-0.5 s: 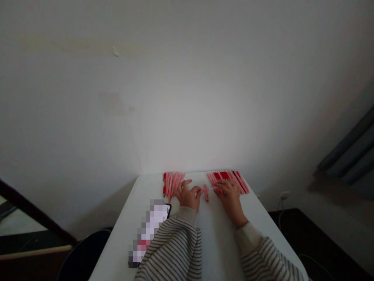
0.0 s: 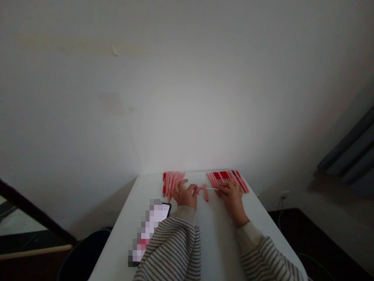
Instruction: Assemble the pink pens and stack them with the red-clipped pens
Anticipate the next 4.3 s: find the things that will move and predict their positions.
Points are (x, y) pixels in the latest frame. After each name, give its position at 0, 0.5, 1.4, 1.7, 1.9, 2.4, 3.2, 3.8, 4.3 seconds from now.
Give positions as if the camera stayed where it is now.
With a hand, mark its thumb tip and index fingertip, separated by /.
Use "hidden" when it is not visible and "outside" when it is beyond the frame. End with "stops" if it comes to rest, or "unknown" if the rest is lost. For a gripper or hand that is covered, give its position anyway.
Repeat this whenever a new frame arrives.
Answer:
pink pen tip section: (200, 189) (196, 187) (193, 185) (190, 186) (189, 187) (188, 187) hidden hidden hidden
left hand: (196, 190)/(196, 188) (193, 187)/(192, 186) (190, 185)/(189, 185) (189, 185)/(187, 188) (188, 186)/(185, 188) (188, 189)/(184, 188) (197, 189)/(196, 185) (193, 188)/(194, 187) (190, 192)/(191, 191)

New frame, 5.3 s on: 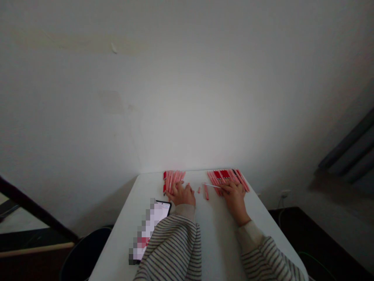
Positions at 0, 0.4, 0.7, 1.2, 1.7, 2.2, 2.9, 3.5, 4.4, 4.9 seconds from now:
white pen refill: (212, 186) (212, 187) (208, 189) (207, 189) (195, 183) (195, 185) (194, 182) stops
left hand: (191, 192)/(191, 189) (194, 193)/(193, 188) (199, 193)/(197, 188) (198, 192)/(198, 190) (191, 189)/(191, 188) (193, 196)/(192, 189) (195, 199)/(192, 192) (191, 203)/(184, 196) stops
right hand: (222, 189)/(219, 186) (221, 190)/(218, 187) (218, 191)/(216, 187) (218, 190)/(215, 186) (222, 187)/(219, 182) (220, 187)/(219, 183) (220, 187)/(218, 184) (214, 196)/(211, 192) (201, 190)/(198, 191) (202, 189)/(199, 191)

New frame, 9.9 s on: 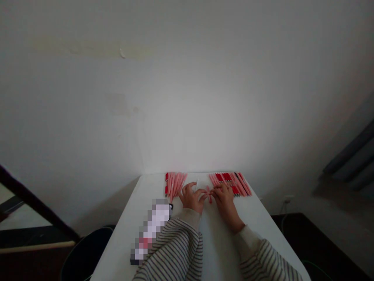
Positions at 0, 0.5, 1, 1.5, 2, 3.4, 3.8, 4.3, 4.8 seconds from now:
small pink pen plunger: (208, 193) (208, 192) (207, 191) (200, 190) (199, 191) (203, 192) (203, 193) hidden hidden
left hand: (206, 194)/(205, 192) (207, 194)/(206, 193) (206, 194)/(205, 192) (199, 192)/(199, 191) (198, 192)/(197, 191) (202, 192)/(201, 191) stops
right hand: (213, 192)/(211, 193) (213, 192)/(211, 194) (213, 192)/(209, 190) (214, 194)/(208, 193) (213, 195)/(208, 192) (217, 190)/(214, 188) (215, 191)/(212, 190) (217, 191)/(214, 189) (220, 190)/(216, 188)

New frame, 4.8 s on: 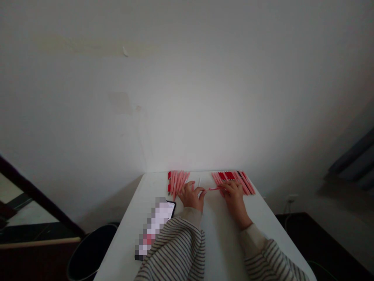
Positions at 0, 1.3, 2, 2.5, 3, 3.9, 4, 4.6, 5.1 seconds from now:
pink pen upper barrel: (216, 189) (224, 187) (219, 187) (217, 189) (212, 187) (220, 188) (220, 187) (221, 184) (224, 184)
white pen refill: (199, 182) (199, 182) (199, 186) (199, 186) (199, 186) (200, 185) (200, 185) (203, 185) (207, 186)
left hand: (204, 192)/(204, 191) (201, 195)/(199, 189) (198, 195)/(196, 191) (196, 194)/(195, 192) (196, 194)/(195, 191) (195, 190)/(195, 192) (195, 190)/(195, 191) (192, 187)/(193, 188) (192, 187)/(193, 189)

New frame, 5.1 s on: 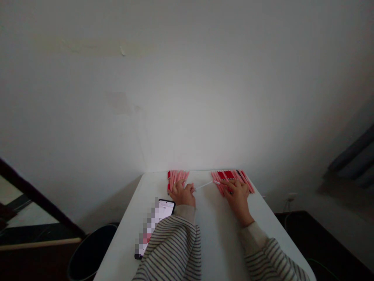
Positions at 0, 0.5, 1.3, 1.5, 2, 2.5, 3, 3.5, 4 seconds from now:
right hand: (225, 186)/(222, 182) (222, 188)/(217, 185) (220, 189)/(215, 186) (219, 189)/(215, 187) (222, 189)/(217, 185) stops

